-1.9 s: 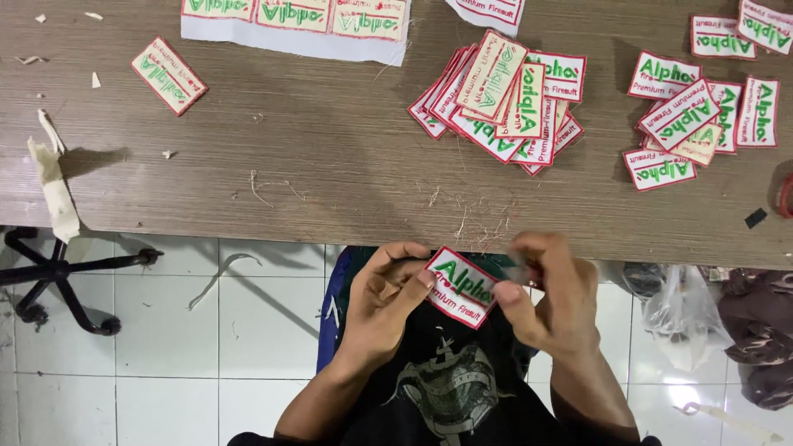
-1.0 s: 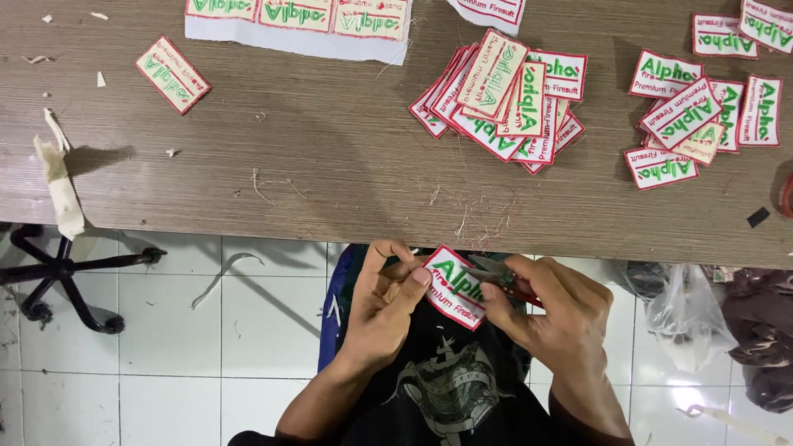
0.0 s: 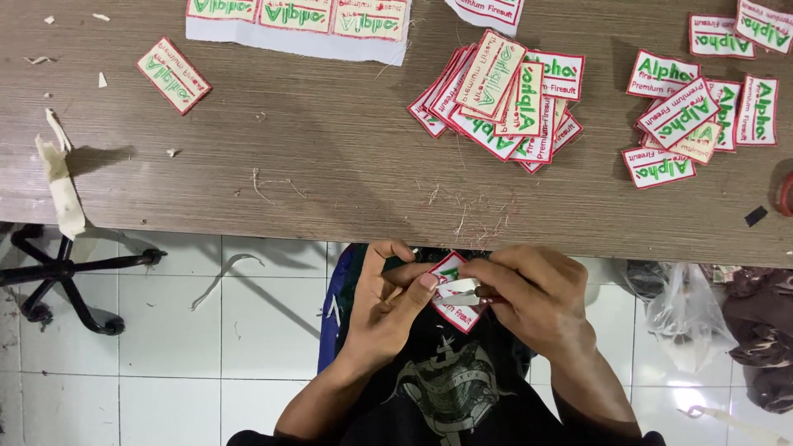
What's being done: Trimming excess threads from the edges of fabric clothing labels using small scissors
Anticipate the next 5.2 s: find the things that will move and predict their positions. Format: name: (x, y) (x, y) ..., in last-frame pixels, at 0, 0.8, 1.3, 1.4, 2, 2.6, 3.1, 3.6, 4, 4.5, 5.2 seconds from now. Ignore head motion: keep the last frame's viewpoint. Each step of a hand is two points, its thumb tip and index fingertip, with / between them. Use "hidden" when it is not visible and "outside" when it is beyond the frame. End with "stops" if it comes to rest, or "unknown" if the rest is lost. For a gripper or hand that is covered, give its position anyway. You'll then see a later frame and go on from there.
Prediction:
white Alpha label with red border: (458, 292) (456, 286) (445, 266) (448, 272) (450, 259) (457, 258) (452, 253) (452, 254) stops
red-handled thread snips: (477, 294) (484, 292) (545, 312) (598, 291) (505, 266) (484, 285) (493, 293) (490, 300) (479, 290) stops
left hand: (432, 280)/(411, 264) (435, 276)/(410, 258) (421, 264)/(395, 248) (418, 270)/(394, 248) (427, 264)/(431, 257) (430, 269)/(434, 262) (421, 267)/(427, 261) (422, 262)/(429, 260) (422, 264)/(427, 262) stops
right hand: (501, 267)/(466, 268) (468, 282)/(472, 261) (535, 346)/(530, 339) (572, 295)/(540, 304) (490, 270)/(501, 256) (460, 290)/(489, 277) (473, 300)/(495, 280) (462, 299)/(484, 291) (461, 293)/(490, 284) (464, 306)/(489, 284) (459, 296)/(490, 285)

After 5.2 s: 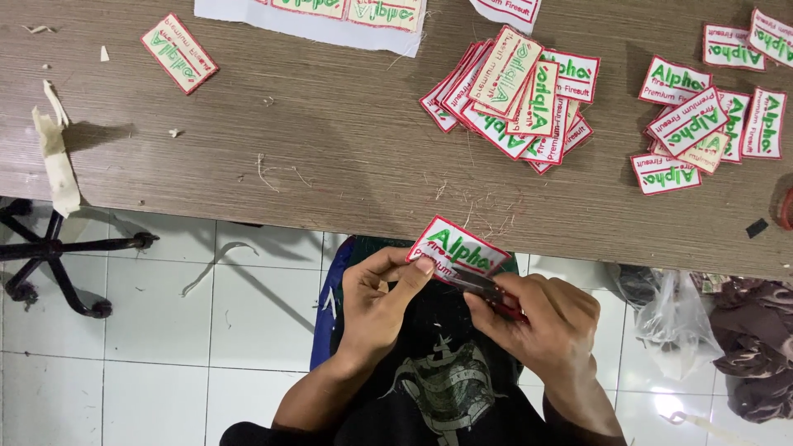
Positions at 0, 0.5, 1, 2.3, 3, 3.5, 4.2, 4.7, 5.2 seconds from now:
white Alpha label with red border: (457, 255) (458, 257) (458, 258) (444, 250) (455, 254) (447, 254) (438, 251) (437, 255) (423, 257)
red-handled thread snips: (489, 291) (512, 280) (491, 298) (581, 298) (471, 348) (521, 272) (499, 396) (507, 280) (516, 291)
left hand: (429, 261)/(433, 261) (427, 262)/(430, 269) (429, 266)/(431, 266) (429, 257)/(426, 252) (429, 262)/(425, 261) (432, 253)/(430, 249) (426, 246)/(421, 245) (453, 275)/(432, 250) (436, 259)/(424, 258)
right hand: (466, 293)/(498, 284) (514, 287)/(514, 269) (465, 302)/(494, 284) (600, 332)/(550, 296) (456, 325)/(455, 328) (486, 258)/(486, 251) (479, 385)/(456, 374) (470, 270)/(479, 277) (507, 298)/(507, 282)

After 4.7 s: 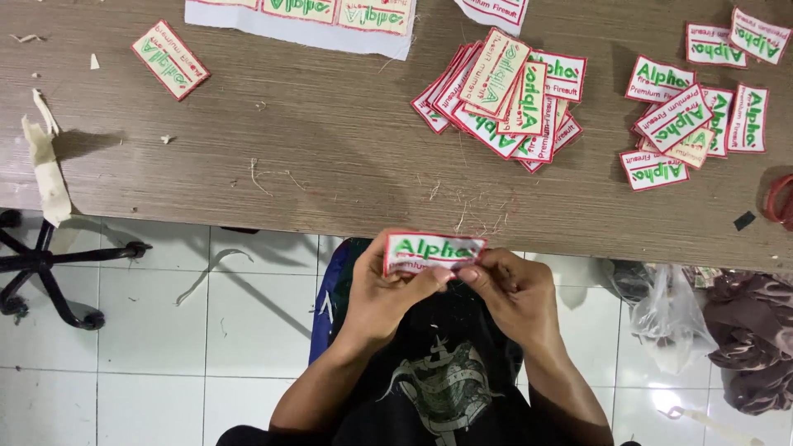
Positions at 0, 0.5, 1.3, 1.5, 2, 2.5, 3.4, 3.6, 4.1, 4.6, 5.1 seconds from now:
white Alpha label with red border: (432, 254) (418, 257) (412, 263) (413, 262) (410, 271) (412, 270) (410, 267) (409, 266) (409, 265) (410, 266) (392, 252)
red-handled thread snips: (502, 278) (511, 288) (494, 275) (494, 277) (494, 275) (494, 277) (488, 279) (489, 278) (491, 298) (485, 282) (483, 292)
left hand: (448, 274)/(427, 250) (431, 258)/(419, 257) (446, 276)/(424, 254) (445, 280)/(427, 260) (450, 280)/(438, 275) (447, 282)/(436, 278) (443, 281)/(429, 272) (442, 278)/(430, 266) (445, 279)/(432, 271) (438, 277)/(423, 265) (423, 256)/(402, 240)
right hand: (466, 268)/(475, 276) (502, 295)/(502, 278) (479, 268)/(495, 262) (479, 274)/(492, 263) (479, 272)/(494, 261) (478, 278)/(491, 264) (483, 277)/(491, 276) (482, 283)/(497, 275) (479, 302)/(493, 292) (477, 281)/(491, 278) (473, 297)/(473, 293)

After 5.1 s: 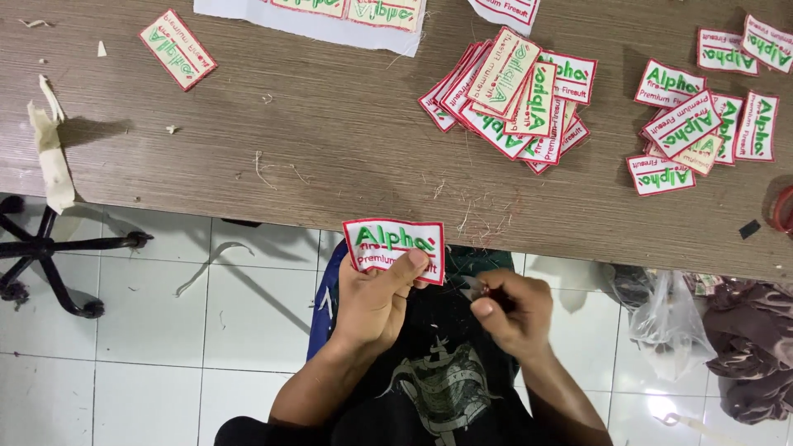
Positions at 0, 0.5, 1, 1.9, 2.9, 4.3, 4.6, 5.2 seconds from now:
white Alpha label with red border: (395, 249) (401, 251) (424, 261) (427, 256) (418, 263) (429, 243) (427, 243) (430, 249)
red-handled thread snips: (486, 291) (493, 295) (490, 296) (482, 299) (494, 285) (481, 274) stops
left hand: (426, 253)/(406, 237) (428, 256)/(413, 242) (420, 281)/(408, 290) (405, 255)/(421, 290) (452, 275)/(451, 270) (434, 262)/(443, 261) (435, 264)/(444, 259) (441, 278)/(426, 226)
right hand: (475, 296)/(476, 292) (486, 289)/(472, 290) (453, 271)/(466, 256) (475, 279)/(459, 271) (472, 288)/(502, 278) (465, 280)/(491, 269) (465, 281)/(491, 272) (464, 292)/(485, 273)

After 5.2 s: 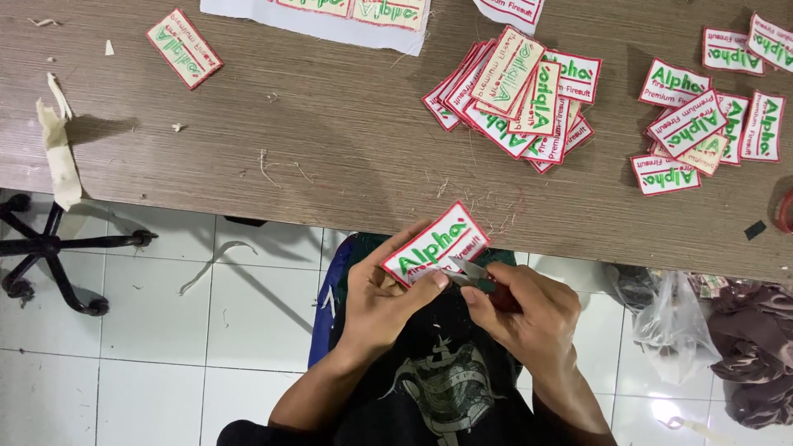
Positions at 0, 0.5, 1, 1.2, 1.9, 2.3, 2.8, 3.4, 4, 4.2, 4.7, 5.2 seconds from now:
white Alpha label with red border: (435, 248) (443, 253) (458, 270) (459, 270) (464, 274) (464, 269) (457, 265) (454, 267) stops
red-handled thread snips: (483, 279) (490, 281) (493, 292) (493, 292) (561, 277) (530, 287) (514, 289) (513, 286) (499, 289) stops
left hand: (446, 277)/(431, 225) (447, 282)/(430, 242) (441, 279)/(456, 269) (443, 279)/(456, 270) (452, 286)/(458, 279) (443, 266)/(457, 252) (437, 265)/(452, 253) (462, 282)/(453, 248) (454, 272)/(449, 232) (457, 272)/(449, 231) (457, 278)/(450, 240) (452, 274)/(442, 232)
right hand: (468, 291)/(489, 273) (483, 284)/(495, 278) (479, 298)/(507, 287) (482, 299)/(510, 284) (504, 281)/(545, 284) (511, 291)/(524, 278) (495, 287)/(520, 287) (496, 285)/(521, 283) (484, 292)/(509, 286) (484, 293)/(511, 285) (483, 293)/(507, 280) (476, 297)/(503, 282)

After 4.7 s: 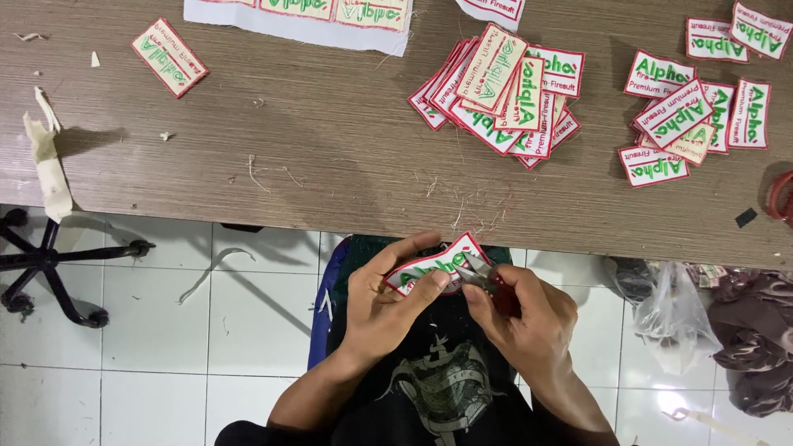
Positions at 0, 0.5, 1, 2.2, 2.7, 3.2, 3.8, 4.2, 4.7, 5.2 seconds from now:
white Alpha label with red border: (439, 268) (436, 267) (436, 269) (442, 253) (444, 257) (449, 264) (453, 273) (475, 248) (474, 250) (472, 240)
red-handled thread snips: (488, 284) (486, 288) (489, 285) (517, 320) (490, 284) (531, 295) (574, 255) (549, 249) (548, 246) (535, 245)
left hand: (445, 276)/(437, 238) (439, 272)/(428, 230) (440, 272)/(430, 233) (420, 259)/(448, 260) (436, 278)/(447, 247) (442, 280)/(449, 244) (437, 288)/(446, 254) (383, 238)/(384, 225) (441, 286)/(443, 255) (411, 263)/(427, 285)
right hand: (472, 289)/(496, 276) (465, 293)/(492, 278) (472, 289)/(491, 295) (510, 336)/(508, 302) (477, 291)/(497, 280) (480, 322)/(526, 280) (543, 224)/(527, 233) (512, 237)/(507, 248) (511, 239)/(507, 256) (505, 235)/(499, 249)

